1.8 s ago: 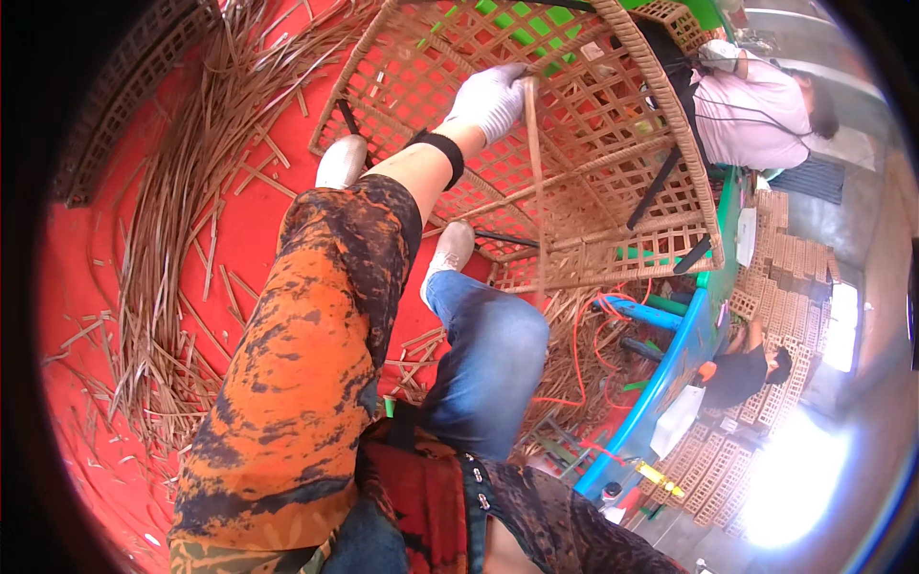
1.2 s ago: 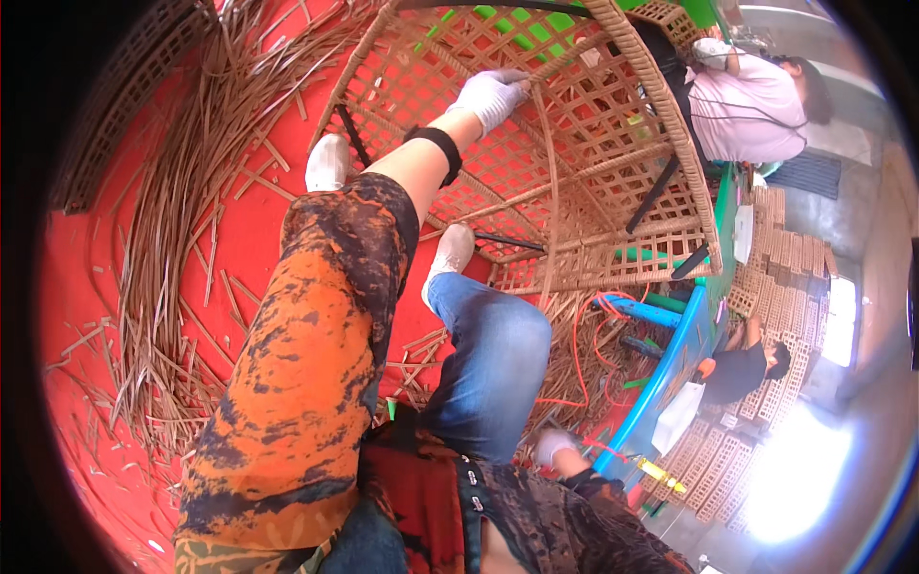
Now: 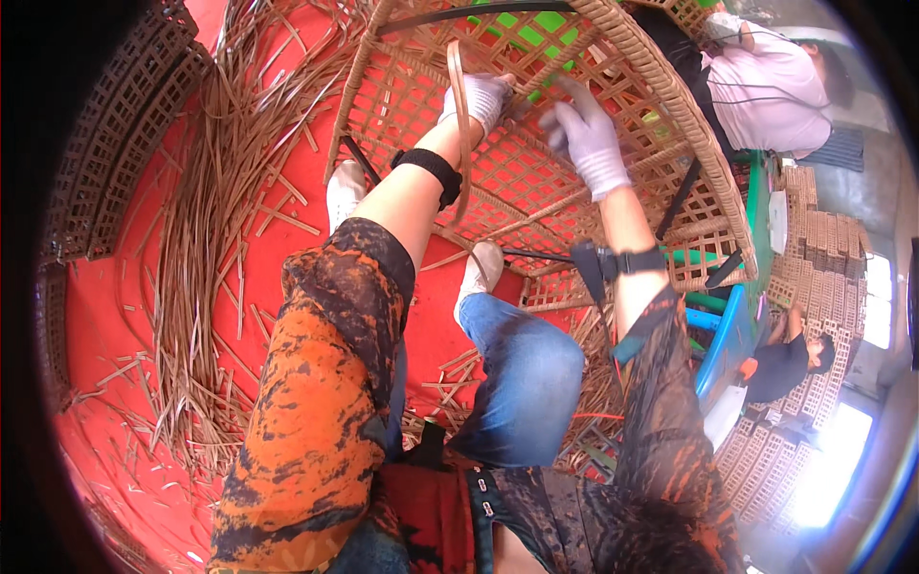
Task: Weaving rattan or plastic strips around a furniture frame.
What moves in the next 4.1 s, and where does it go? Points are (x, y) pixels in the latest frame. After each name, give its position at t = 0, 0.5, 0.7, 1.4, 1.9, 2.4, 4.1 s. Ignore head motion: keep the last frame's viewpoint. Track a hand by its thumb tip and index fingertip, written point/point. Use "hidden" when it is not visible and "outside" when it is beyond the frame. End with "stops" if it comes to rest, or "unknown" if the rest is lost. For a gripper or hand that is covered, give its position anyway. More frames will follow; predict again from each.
long tan weaving strip: (462, 122) (528, 132) (561, 245) (470, 179) (477, 131) (557, 235) (556, 245)
left hand: (492, 64)/(503, 83) (500, 80)/(503, 91) (522, 98)/(528, 92) (484, 83)/(495, 79) (492, 75)/(494, 80) (523, 101)/(520, 78) (517, 96)/(522, 93)
right hand: (550, 99)/(537, 92) (541, 172)/(550, 176) (573, 424)/(571, 424) (581, 258)/(581, 240) (507, 95)/(504, 84) (559, 480)/(558, 473) (568, 400)/(570, 406)

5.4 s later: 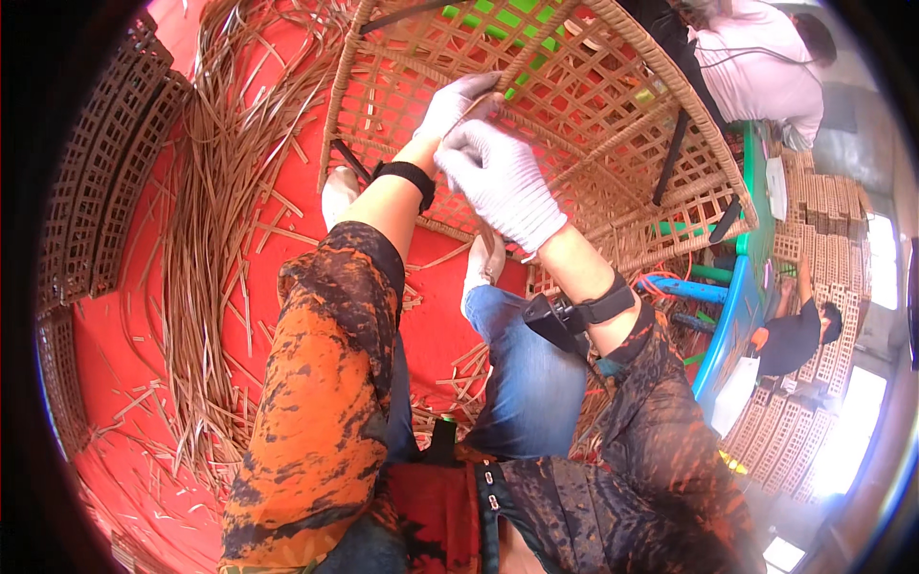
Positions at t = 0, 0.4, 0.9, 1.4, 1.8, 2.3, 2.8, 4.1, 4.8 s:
woven rattan furniture frame: (560, 126) (544, 132) (551, 134) (567, 128) (553, 133) (552, 136) (547, 133) (541, 126) (538, 131)
long tan weaving strip: (471, 118) (506, 112) (515, 134) (554, 257) (528, 189) (515, 202) (512, 127) (467, 185) (507, 129)
left hand: (502, 98)/(504, 78) (490, 77)/(491, 73) (486, 76)/(487, 73) (504, 80)/(504, 74) (489, 87)/(490, 78) (476, 82)/(485, 71) (482, 106)/(482, 101) (470, 93)/(475, 99) (475, 102)/(482, 113)
right hand: (446, 155)/(451, 160) (503, 88)/(491, 80) (496, 101)/(503, 91) (580, 441)/(579, 438) (565, 170)/(569, 159) (504, 118)/(510, 118) (508, 128)/(514, 129) (502, 136)/(491, 137) (518, 140)/(514, 155)

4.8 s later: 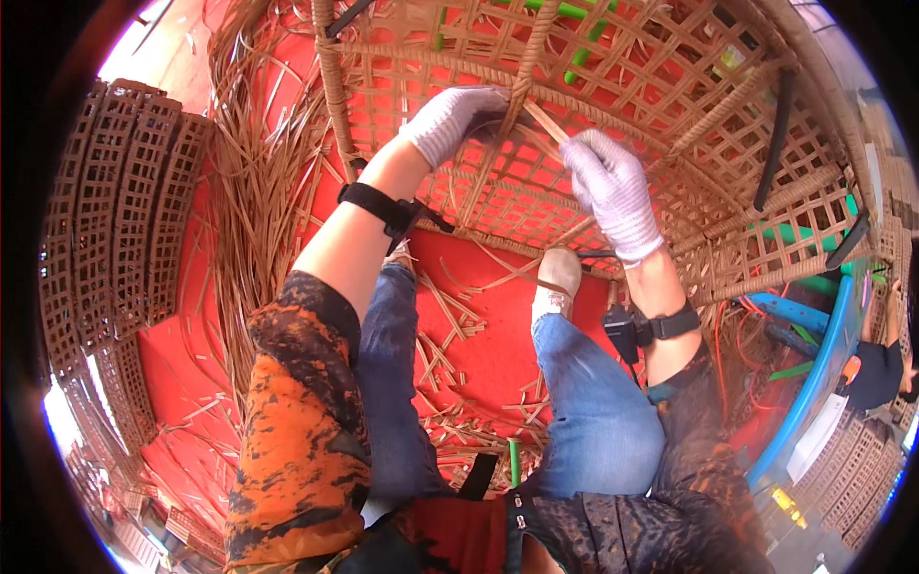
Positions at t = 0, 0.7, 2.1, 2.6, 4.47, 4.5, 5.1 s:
woven rattan furniture frame: (596, 126) (599, 127) (600, 134) (593, 126) (589, 122) (592, 123) (623, 115)
long tan weaving strip: (551, 129) (591, 258) (545, 233) (488, 213) (476, 248) (482, 247) (625, 211)
left hand: (503, 97)/(517, 110) (554, 110)/(516, 109) (540, 97)/(525, 106) (503, 92)/(512, 110) (502, 87)/(511, 96) (504, 89)/(513, 97) (532, 96)/(521, 97)
right hand: (566, 144)/(564, 164) (619, 484)/(618, 477) (547, 357)/(561, 348) (554, 113)/(542, 107) (523, 90)/(515, 88) (524, 94)/(520, 92) (663, 482)/(666, 470)

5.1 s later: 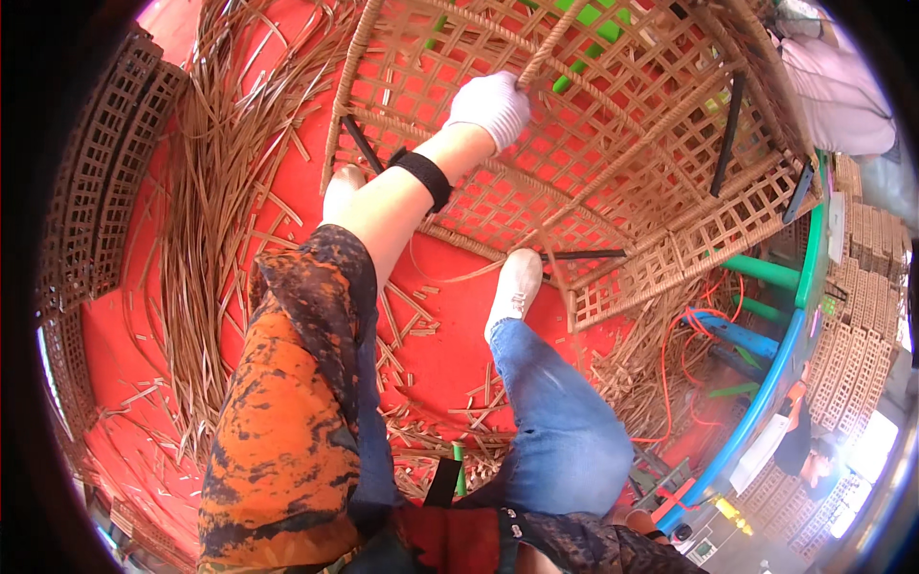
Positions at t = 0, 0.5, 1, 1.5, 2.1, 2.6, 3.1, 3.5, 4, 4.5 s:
woven rattan furniture frame: (582, 141) (544, 151) (538, 150) (538, 149) (534, 157) (538, 152) (527, 156) (523, 153) (507, 152) (525, 154)
long tan weaving strip: (553, 230) (436, 177) (521, 223) (471, 276) (461, 210) (468, 263) (410, 268) (527, 240) (536, 226) (454, 209)
left hand: (496, 107)/(481, 105) (464, 99)/(469, 114) (481, 123)/(476, 124) (466, 108)/(464, 106) (471, 102)/(469, 123) (494, 126)/(468, 110) (446, 107)/(454, 120) (510, 130)/(471, 124) (446, 122)/(449, 116) (458, 125)/(453, 137)
right hand: (583, 484)/(584, 472) (506, 114)/(496, 95) (548, 318)/(559, 327) (569, 398)/(567, 390) (476, 114)/(464, 109) (496, 459)/(499, 441) (476, 116)/(459, 105) (563, 333)/(574, 335) (639, 352)/(639, 350) (470, 130)/(462, 125)

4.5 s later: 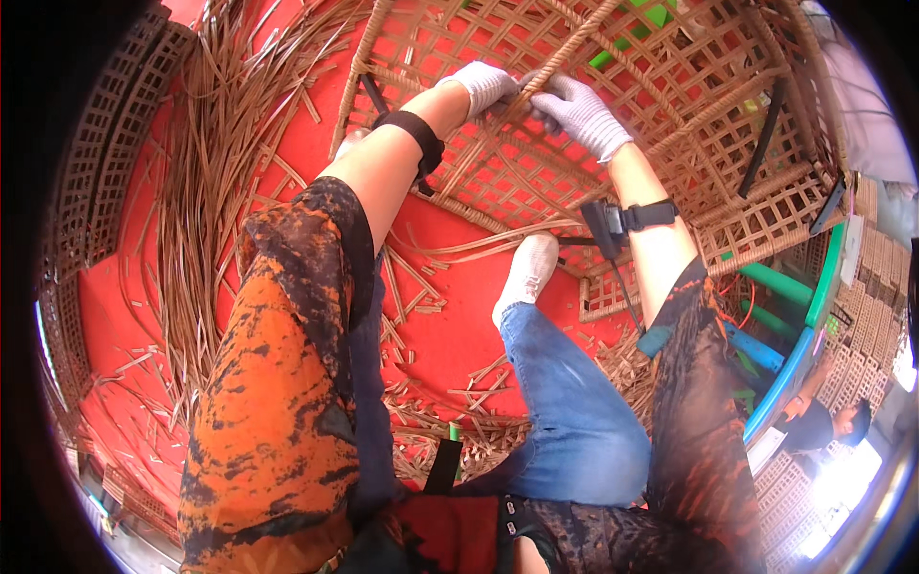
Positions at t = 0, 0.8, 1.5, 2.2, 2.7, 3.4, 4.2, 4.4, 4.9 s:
woven rattan furniture frame: (596, 132) (593, 129) (596, 136) (586, 134) (570, 131) (591, 132) (591, 135) (579, 131) (609, 126)
long tan weaving strip: (514, 179) (582, 265) (518, 169) (516, 177) (535, 186) (484, 215) (502, 206) (570, 208) (506, 243)
left hand: (526, 92)/(520, 104) (531, 93)/(527, 90) (515, 90)/(512, 103) (530, 97)/(534, 103) (516, 96)/(510, 99) (508, 87)/(513, 86) (518, 75)/(521, 94) (534, 87)/(521, 98) (504, 92)/(511, 88)
right hand: (539, 98)/(530, 93) (629, 397)/(626, 406) (537, 94)/(522, 80) (577, 246)/(567, 242) (553, 266)/(541, 274) (594, 248)/(596, 236) (547, 153)/(549, 153) (591, 299)/(594, 303) (595, 361)/(597, 355)

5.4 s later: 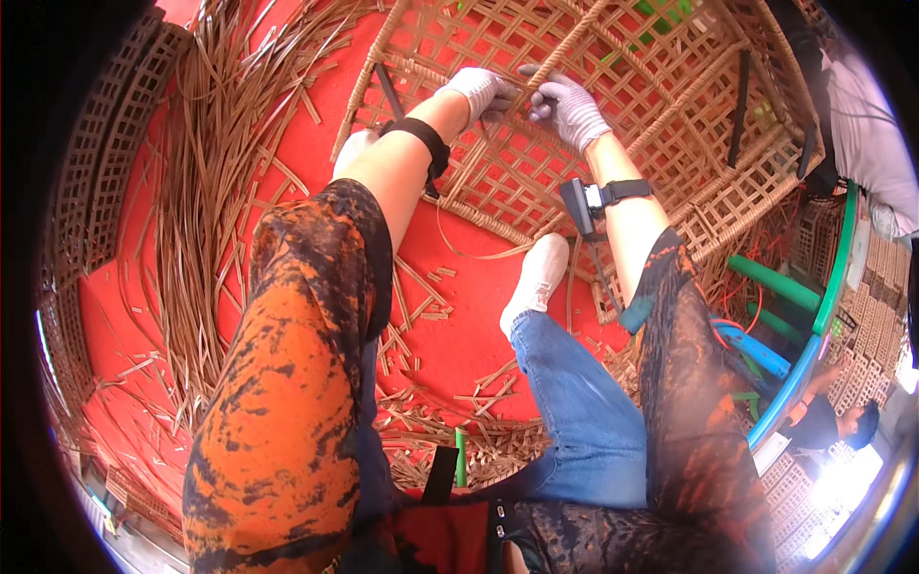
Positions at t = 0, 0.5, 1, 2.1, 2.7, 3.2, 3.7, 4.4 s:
long tan weaving strip: (491, 141) (543, 149) (610, 273) (535, 166) (577, 273) (446, 227) (451, 217) (500, 212)
left hand: (508, 87)/(517, 91) (501, 83)/(509, 93) (552, 104)/(529, 100) (510, 70)/(483, 72) (508, 101)/(503, 99) (469, 75)/(457, 75) (481, 68)/(465, 67) (477, 97)/(465, 94)
right hand: (538, 86)/(521, 71) (532, 95)/(523, 91) (646, 401)/(649, 408) (527, 110)/(532, 106) (648, 372)/(651, 367) (535, 97)/(525, 85) (522, 124)/(533, 118) (574, 152)/(559, 147)

